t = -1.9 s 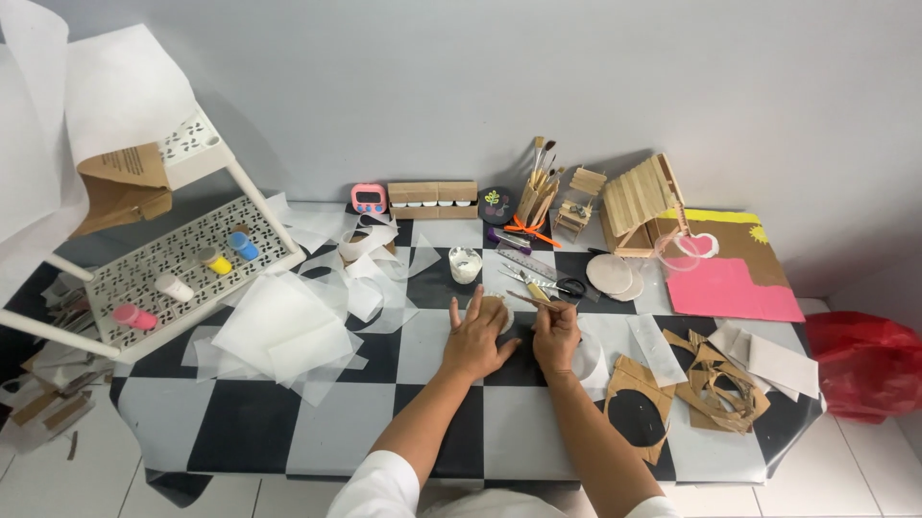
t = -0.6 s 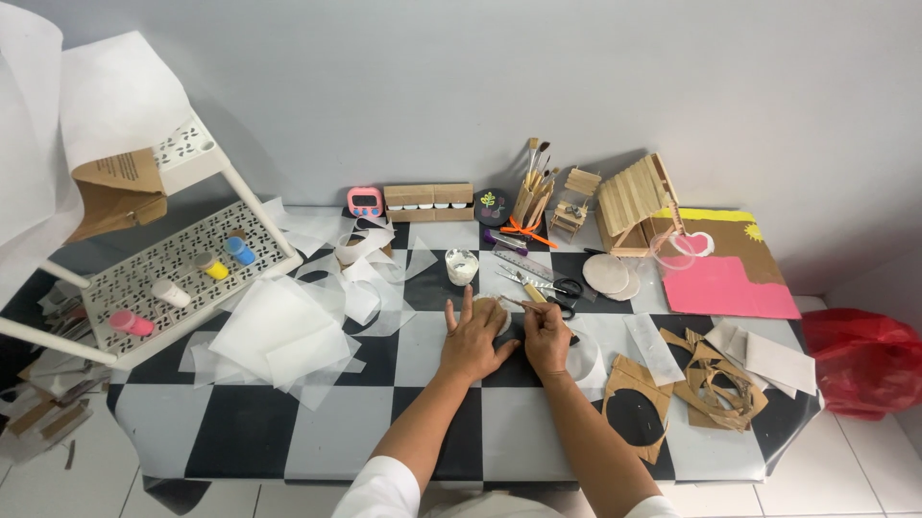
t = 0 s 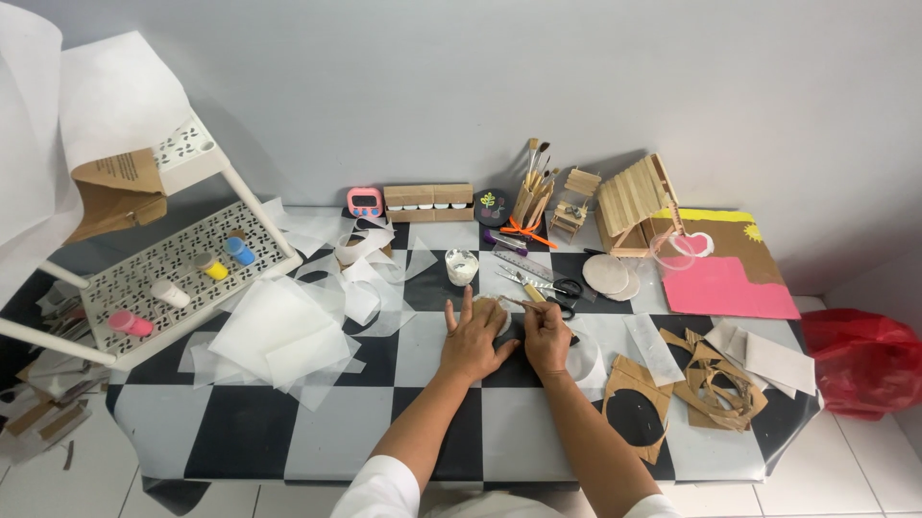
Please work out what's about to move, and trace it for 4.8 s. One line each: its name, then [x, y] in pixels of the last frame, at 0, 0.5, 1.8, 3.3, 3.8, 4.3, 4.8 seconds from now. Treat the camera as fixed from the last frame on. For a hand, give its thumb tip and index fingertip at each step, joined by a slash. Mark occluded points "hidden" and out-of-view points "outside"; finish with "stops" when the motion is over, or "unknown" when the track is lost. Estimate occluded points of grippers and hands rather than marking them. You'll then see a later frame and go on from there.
yellow utility knife: [533, 294] [533, 294] [536, 297] [521, 318] stops
thin wooden glue stick: [517, 302] [522, 302] [465, 270] stops
left hand: [519, 343]/[504, 315] [517, 342]/[504, 315] [497, 329]/[498, 311] stops
right hand: [527, 309]/[531, 309] [531, 309]/[533, 308] [546, 317]/[543, 306] [537, 344]/[529, 321] [531, 342]/[520, 328] [538, 346]/[522, 324] [531, 342]/[517, 329]

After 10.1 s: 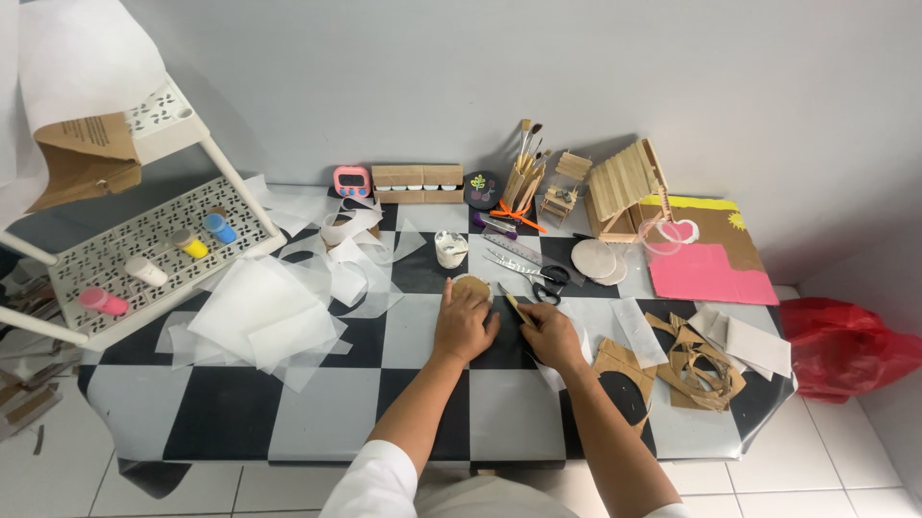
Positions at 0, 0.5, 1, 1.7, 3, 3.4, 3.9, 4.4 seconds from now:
left hand: [496, 312]/[489, 304] [500, 318]/[489, 297] [502, 319]/[490, 293] [504, 320]/[488, 291] [499, 318]/[485, 285] [499, 321]/[495, 285] [497, 321]/[490, 292] [495, 319]/[485, 294]

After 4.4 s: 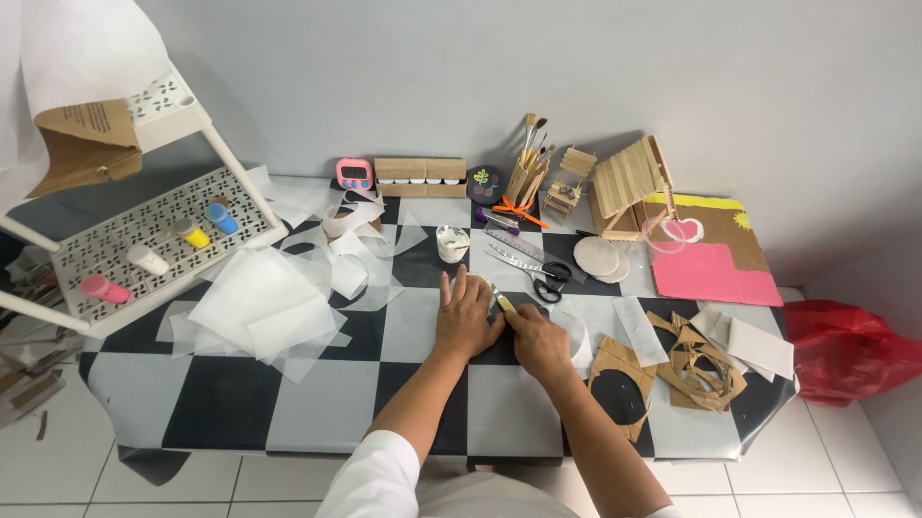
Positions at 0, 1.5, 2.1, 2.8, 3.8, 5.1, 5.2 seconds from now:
yellow utility knife: [506, 304] [509, 306] [514, 326] [505, 325] [504, 314] [510, 306] [508, 304]
left hand: [497, 316]/[487, 290] [493, 309]/[482, 290] [475, 298]/[483, 292] [469, 324]/[479, 307] [470, 324]/[478, 303] [478, 324]/[482, 294] [478, 323]/[481, 293]
right hand: [522, 329]/[506, 316] [525, 326]/[511, 320] [535, 352]/[520, 340] [525, 354]/[513, 340] [521, 339]/[506, 325] [526, 334]/[516, 316] [526, 333]/[514, 310]

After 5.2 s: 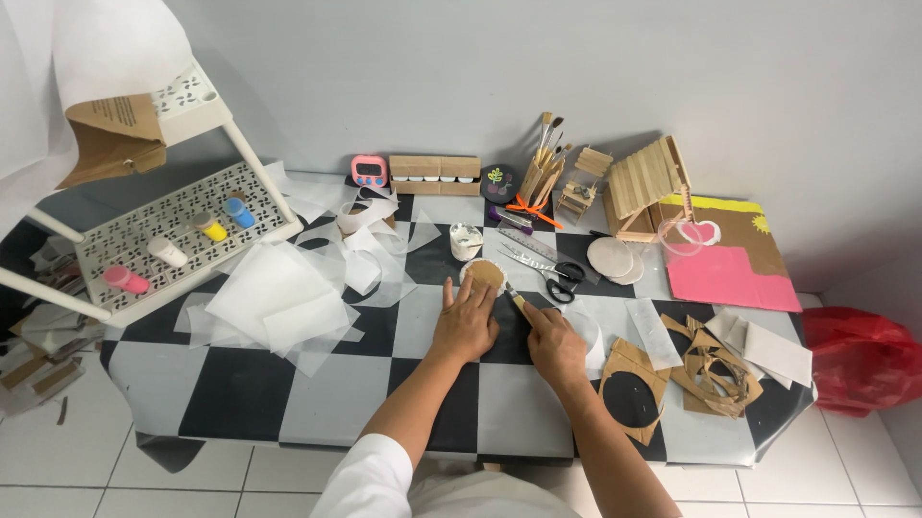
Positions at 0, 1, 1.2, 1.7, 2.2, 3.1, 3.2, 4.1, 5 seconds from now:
cardboard circle with white paper edge: [484, 279] [482, 278] [483, 278] [481, 277] [482, 278] [487, 301] [482, 297] stops

